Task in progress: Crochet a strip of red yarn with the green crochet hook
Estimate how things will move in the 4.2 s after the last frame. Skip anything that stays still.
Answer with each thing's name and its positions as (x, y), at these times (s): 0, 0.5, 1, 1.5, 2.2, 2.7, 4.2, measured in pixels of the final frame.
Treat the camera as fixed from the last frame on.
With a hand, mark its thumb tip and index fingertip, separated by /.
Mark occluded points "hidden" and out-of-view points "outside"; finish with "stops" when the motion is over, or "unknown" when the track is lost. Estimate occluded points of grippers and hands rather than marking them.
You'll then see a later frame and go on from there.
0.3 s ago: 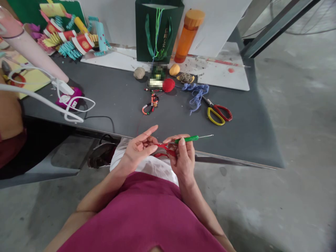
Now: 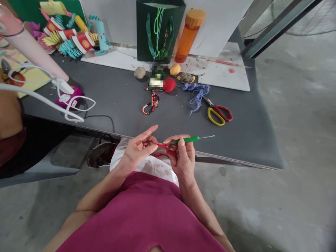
green crochet hook: (187, 140) (188, 141) (188, 142) (190, 145) (179, 169) (177, 163) (176, 159)
red crocheted yarn strip: (166, 148) (166, 149) (165, 148) (166, 149) (158, 146) (153, 157) (157, 150)
right hand: (179, 138)/(174, 141) (179, 139)/(174, 142) (178, 140)/(173, 142) (177, 142)/(171, 144) (164, 154)/(158, 149) (162, 151)/(159, 148) (163, 149)/(160, 147)

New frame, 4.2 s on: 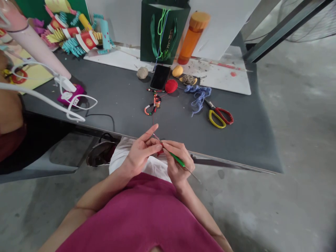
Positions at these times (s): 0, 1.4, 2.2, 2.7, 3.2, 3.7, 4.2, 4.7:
green crochet hook: (178, 160) (181, 158) (191, 146) (183, 144) stops
red crocheted yarn strip: (159, 150) (159, 152) (162, 155) (163, 150) (161, 151) (168, 154) (166, 155) (168, 157)
left hand: (164, 147)/(160, 126) (164, 146)/(162, 128) (160, 150)/(164, 132) (163, 149)/(164, 129) (155, 149)/(140, 112) (110, 124)/(117, 109) (101, 163)/(123, 141) (125, 199)/(144, 201)
right hand: (165, 150)/(161, 147) (166, 149)/(163, 146) (183, 143)/(176, 144) (175, 141)/(170, 142) (176, 143)/(173, 143) (178, 141)/(172, 143) (177, 142)/(172, 144) (180, 144)/(173, 146)

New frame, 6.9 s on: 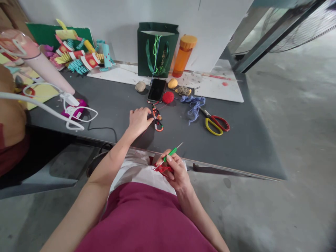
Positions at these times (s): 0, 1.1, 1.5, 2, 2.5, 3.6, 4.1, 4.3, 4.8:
green crochet hook: (170, 154) (169, 155) (183, 150) (182, 150) (179, 149) (179, 152) (179, 166) (175, 170) (178, 158)
red crocheted yarn strip: (164, 169) (160, 171) (162, 158) (164, 159) (162, 160) (163, 161) (159, 162) (157, 161) (160, 163)
beaded phone strap: (156, 118) (140, 110) stops
left hand: (151, 119)/(152, 118) (147, 123)/(151, 123) (145, 142)/(156, 135) (160, 155)/(159, 158) (157, 148)/(156, 153) (154, 157)/(158, 141) (159, 153)/(151, 129) (159, 154)/(151, 130) (159, 155)/(157, 136)
right hand: (167, 155)/(161, 159) (165, 156)/(160, 160) (177, 146)/(174, 148) (174, 146)/(171, 148) (171, 147)/(170, 148) (172, 149)/(169, 150) (165, 159)/(161, 155) (161, 160)/(158, 156) (166, 154)/(165, 153)

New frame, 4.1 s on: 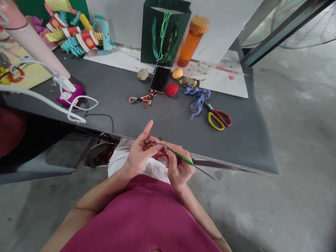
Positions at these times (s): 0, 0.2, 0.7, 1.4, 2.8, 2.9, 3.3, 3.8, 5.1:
green crochet hook: (183, 158) (179, 162) (182, 150) (190, 148) (189, 146) (186, 143) (179, 158) (187, 146) (178, 147)
red crocheted yarn strip: (162, 153) (160, 153) (162, 155) (159, 156) (154, 156) (155, 156) (158, 153) (153, 154) (157, 156)
left hand: (163, 145)/(154, 120) (162, 145)/(154, 121) (162, 147)/(160, 128) (160, 148)/(160, 130) (159, 147)/(161, 132) (160, 148)/(162, 134) (161, 146)/(159, 129) (160, 146)/(160, 133) (163, 150)/(163, 136)
right hand: (168, 151)/(165, 147) (164, 152)/(162, 148) (169, 146)/(168, 145) (180, 145)/(176, 146) (178, 144)/(175, 145) (178, 143)/(174, 144) (164, 150)/(161, 148) (178, 144)/(174, 144) (169, 144)/(165, 145)

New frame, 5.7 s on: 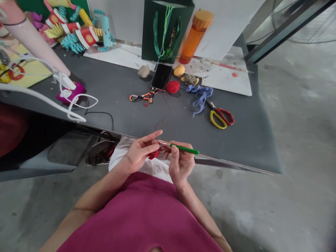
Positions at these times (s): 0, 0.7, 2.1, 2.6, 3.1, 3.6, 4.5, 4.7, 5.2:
green crochet hook: (185, 149) (177, 144) (184, 147) (189, 142) (190, 153) (179, 165) (191, 144) (183, 141) (178, 156)
red crocheted yarn strip: (154, 154) (158, 154) (166, 150) (166, 149) (166, 150) (154, 145) (163, 152) (164, 152) (159, 153)
left hand: (160, 145)/(161, 132) (165, 148)/(165, 133) (163, 151)/(154, 122) (159, 146)/(160, 127) (158, 145)/(157, 123) (159, 143)/(152, 120) (159, 146)/(160, 130) stops
right hand: (173, 145)/(169, 145) (171, 143)/(167, 144) (173, 143)/(173, 143) (182, 139)/(177, 143) (176, 150)/(172, 148) (163, 153)/(161, 148) (182, 143)/(177, 143) (175, 141)/(170, 142) (164, 148)/(163, 147)

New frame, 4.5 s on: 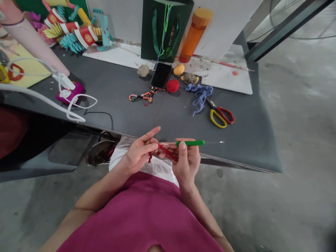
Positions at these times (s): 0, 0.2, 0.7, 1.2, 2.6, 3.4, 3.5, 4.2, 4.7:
green crochet hook: (191, 143) (183, 141) (178, 155) (189, 143) (187, 142) (181, 141) (182, 141) (183, 148) (187, 142)
left hand: (159, 145)/(160, 130) (161, 148)/(162, 130) (161, 145)/(160, 128) (158, 147)/(162, 133) (159, 149)/(163, 132) (160, 147)/(160, 127) (160, 147)/(159, 126) (162, 147)/(160, 125) (159, 146)/(157, 123)
right hand: (181, 142)/(177, 142) (174, 140)/(170, 141) (163, 148)/(162, 146) (180, 141)/(175, 142) (180, 141)/(173, 142) (173, 139)/(169, 140) (172, 139)/(169, 141) (171, 143)/(171, 144) (179, 139)/(176, 142)

